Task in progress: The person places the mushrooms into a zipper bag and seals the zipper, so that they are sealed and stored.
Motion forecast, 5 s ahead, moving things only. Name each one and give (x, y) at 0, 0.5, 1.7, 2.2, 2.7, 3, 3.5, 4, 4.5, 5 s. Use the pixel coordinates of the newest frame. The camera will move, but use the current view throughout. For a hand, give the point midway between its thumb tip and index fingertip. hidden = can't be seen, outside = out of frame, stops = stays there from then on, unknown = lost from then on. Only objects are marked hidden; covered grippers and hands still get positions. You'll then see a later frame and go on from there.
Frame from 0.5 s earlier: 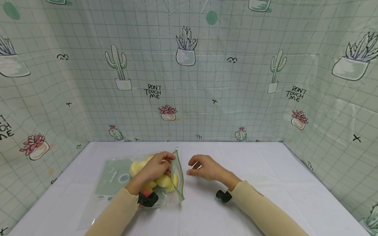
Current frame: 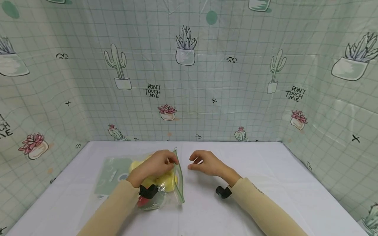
left hand: (177, 165) (178, 164) (175, 152) (173, 149) (173, 148) (174, 147) (174, 147) (174, 146) stops
right hand: (191, 164) (192, 160) (186, 155) (180, 150) (177, 149) stops

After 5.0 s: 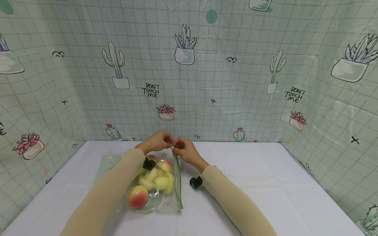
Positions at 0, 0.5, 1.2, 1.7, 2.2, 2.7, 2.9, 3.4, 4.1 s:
right hand: (175, 147) (175, 149) (175, 153) (176, 157) (176, 159) (176, 160) (177, 161) (177, 163) (177, 167)

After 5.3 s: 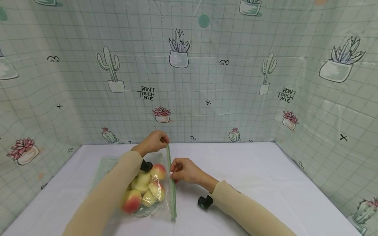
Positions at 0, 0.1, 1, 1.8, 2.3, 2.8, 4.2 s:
right hand: (173, 173) (173, 174) (174, 180) (174, 183) (174, 187) (174, 189) (174, 198)

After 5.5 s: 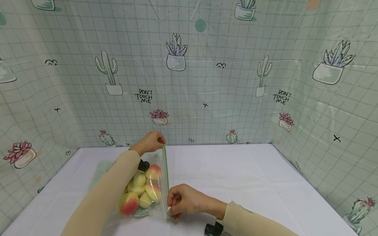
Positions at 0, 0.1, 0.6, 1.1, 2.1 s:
left hand: (165, 144) (165, 144) (165, 144) (165, 145) (155, 154)
right hand: (172, 209) (172, 209) (172, 210) (174, 209) (200, 181)

